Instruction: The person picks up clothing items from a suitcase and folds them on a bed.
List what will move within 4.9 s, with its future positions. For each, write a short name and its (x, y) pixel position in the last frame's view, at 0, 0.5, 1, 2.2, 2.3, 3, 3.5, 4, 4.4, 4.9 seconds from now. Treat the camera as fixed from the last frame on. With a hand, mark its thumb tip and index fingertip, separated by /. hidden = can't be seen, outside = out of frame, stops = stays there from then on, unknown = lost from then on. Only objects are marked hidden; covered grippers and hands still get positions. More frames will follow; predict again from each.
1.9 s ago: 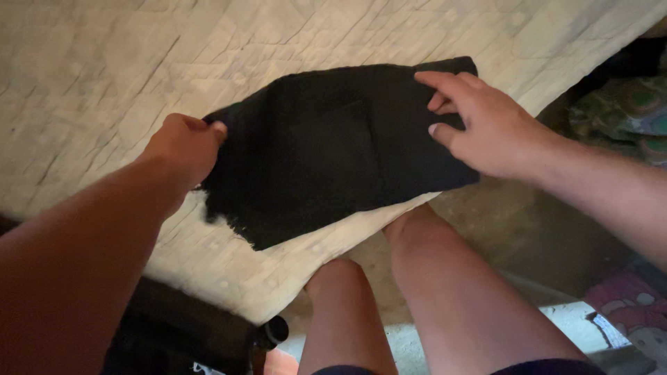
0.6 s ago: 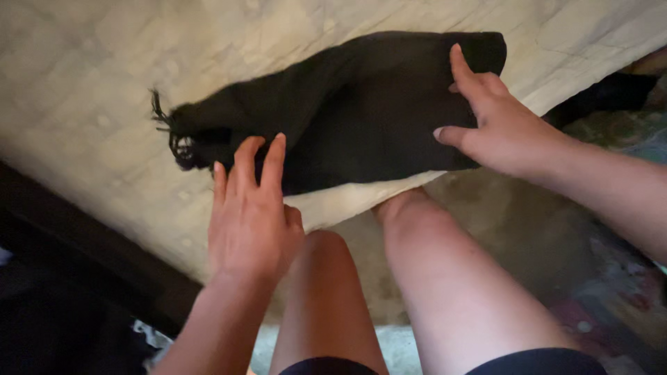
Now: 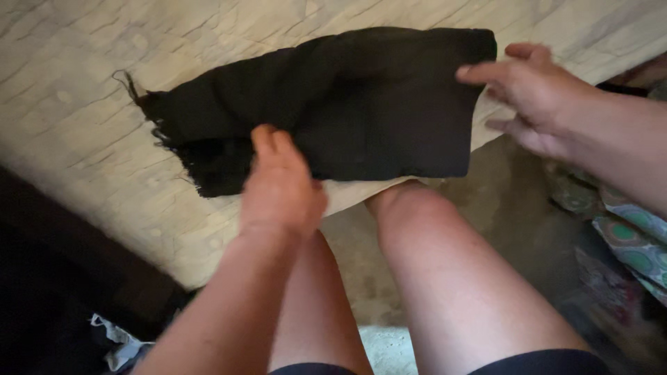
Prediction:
black frayed denim shorts: (328, 109) (337, 109) (285, 121) (225, 120) (225, 120) (183, 123) (244, 109) (232, 95) (235, 97) (244, 95)
left hand: (317, 182)/(282, 126) (335, 157)/(313, 83) (245, 61)/(286, 76) (236, 159)/(252, 193) (247, 137)/(279, 138) (150, 138)/(184, 125) (41, 143)/(113, 122) (91, 120)/(121, 127) (80, 98)/(144, 91) outside/(153, 55)
right hand: (472, 74)/(505, 47) (458, 89)/(463, 70) (340, 167)/(341, 103) (317, 121)/(290, 52) (313, 120)/(293, 44) (296, 53)/(297, 93) (286, 76)/(270, 87) (298, 87)/(277, 89) (308, 100)/(282, 90) (359, 47)/(322, 67)

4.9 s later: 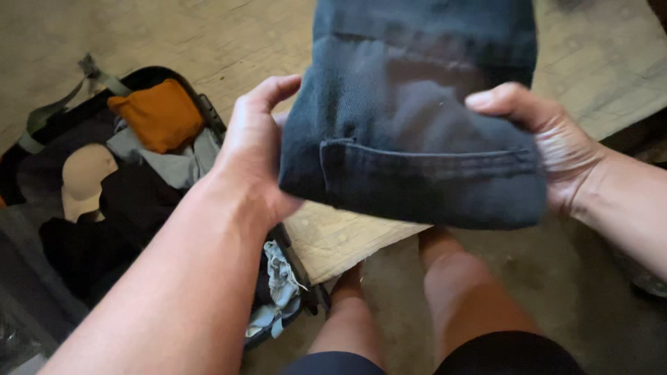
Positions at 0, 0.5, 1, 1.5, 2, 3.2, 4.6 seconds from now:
black frayed denim shorts: (417, 109) (464, 131) (563, 59) (576, 10) (558, 27) outside outside
left hand: (298, 61)/(363, 87) (467, 42)/(463, 95) outside outside outside (407, 30)/(405, 44) (210, 251)/(195, 238)
right hand: (483, 95)/(448, 108) (550, 110)/(498, 122) outside outside outside outside (288, 150)/(296, 151)

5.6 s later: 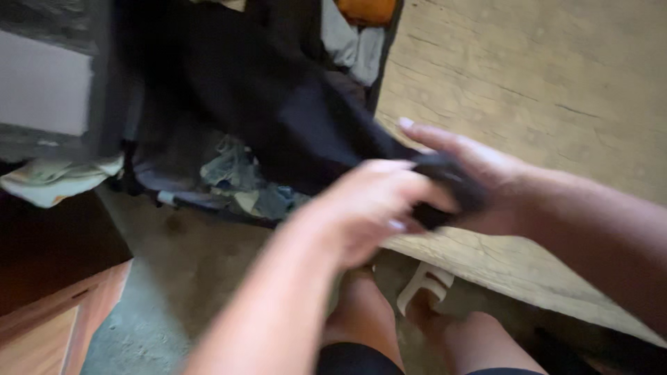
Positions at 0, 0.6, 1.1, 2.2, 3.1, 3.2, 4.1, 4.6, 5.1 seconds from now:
dark trousers with white waistband trim: (297, 120) (448, 212) (542, 286) outside outside outside outside outside outside
left hand: (445, 200)/(459, 192) (353, 152)/(377, 173) (565, 322)/(550, 264) outside outside outside unknown
right hand: (411, 143)/(392, 169) (544, 236)/(528, 249) outside/(660, 350) outside (339, 336)/(308, 333) (335, 361)/(305, 357) outside outside unknown

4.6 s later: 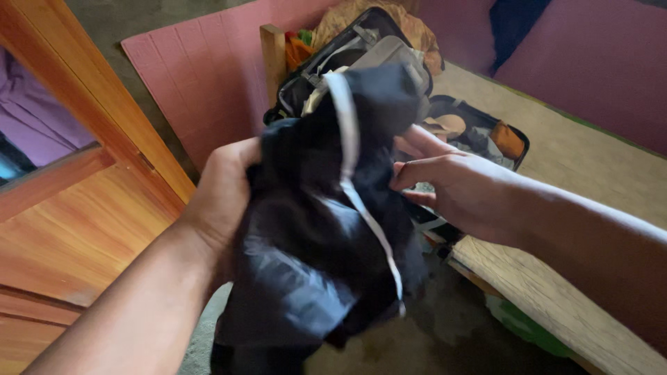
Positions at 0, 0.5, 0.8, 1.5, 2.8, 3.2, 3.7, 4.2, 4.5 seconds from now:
dark trousers with white waistband trim: (323, 229) (376, 248) (397, 237) (407, 230) (405, 242) (389, 227) (445, 234) (445, 266) (429, 255)
left hand: (286, 137)/(326, 151) (328, 177)/(333, 155) (389, 152)/(367, 163) (310, 144)/(341, 156) (383, 196)/(400, 211) (399, 112)/(426, 153) (472, 100)/(495, 160) (386, 254)/(368, 224) (407, 209)/(424, 223)
right hand: (395, 180)/(393, 118) (404, 130)/(385, 150) (413, 106)/(385, 141) (490, 132)/(478, 162) (423, 159)/(402, 167) (434, 245)/(411, 237) (444, 209)/(428, 214) (501, 188)/(481, 198) (503, 185)/(496, 186)

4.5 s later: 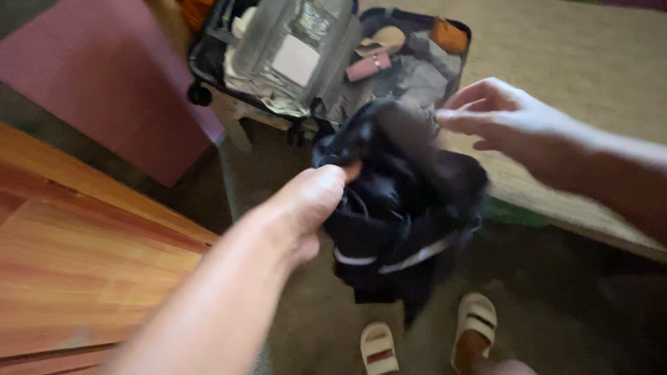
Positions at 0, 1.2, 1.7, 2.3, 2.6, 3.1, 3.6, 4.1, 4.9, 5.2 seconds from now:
dark trousers with white waistband trim: (401, 208) (380, 213) (383, 207) (339, 206) (381, 215) (385, 226) (371, 203) (377, 201) (333, 197) (320, 206)
left hand: (366, 170)/(388, 178) (351, 118)/(398, 148) (296, 89)/(353, 104) (250, 167)/(232, 201) (372, 229)/(377, 198) (359, 140)/(357, 187) (326, 114)/(336, 148) (331, 119)/(337, 158) (269, 143)/(266, 185) (263, 210)/(263, 212)
right hand: (453, 114)/(449, 116) (369, 219)/(367, 216) (367, 215)/(360, 212) (409, 134)/(400, 148) (388, 108)/(388, 128) (420, 153)/(398, 150) (383, 206)/(410, 175) (447, 162)/(462, 152) (361, 136)/(363, 155) (340, 57)/(324, 71)

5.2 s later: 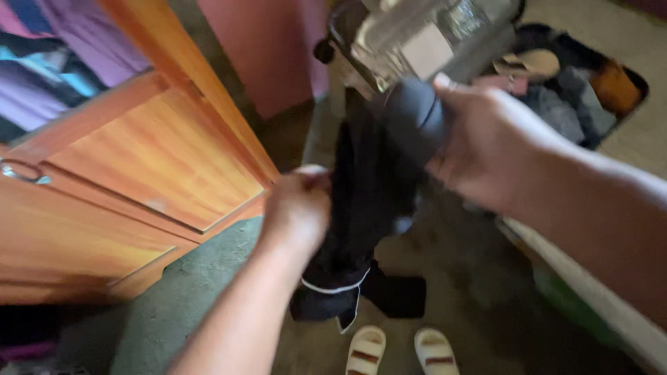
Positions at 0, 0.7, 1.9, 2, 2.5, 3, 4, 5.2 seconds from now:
dark trousers with white waistband trim: (370, 198) (367, 182) (374, 181) (370, 179) (369, 190) (358, 184) (376, 201) (381, 210)
left hand: (328, 178)/(330, 181) (275, 183)/(264, 168) (278, 110)/(297, 116) (295, 114)/(264, 113) (269, 56)/(298, 109) (258, 51)/(293, 70) (273, 105)/(258, 99) (367, 138)/(351, 162)
right hand: (449, 85)/(429, 92) (441, 75)/(421, 81) (474, 66)/(432, 76) (467, 67)/(424, 79) (472, 74)/(445, 97) (409, 125)/(393, 129) (422, 80)/(393, 115) (447, 122)/(435, 129)

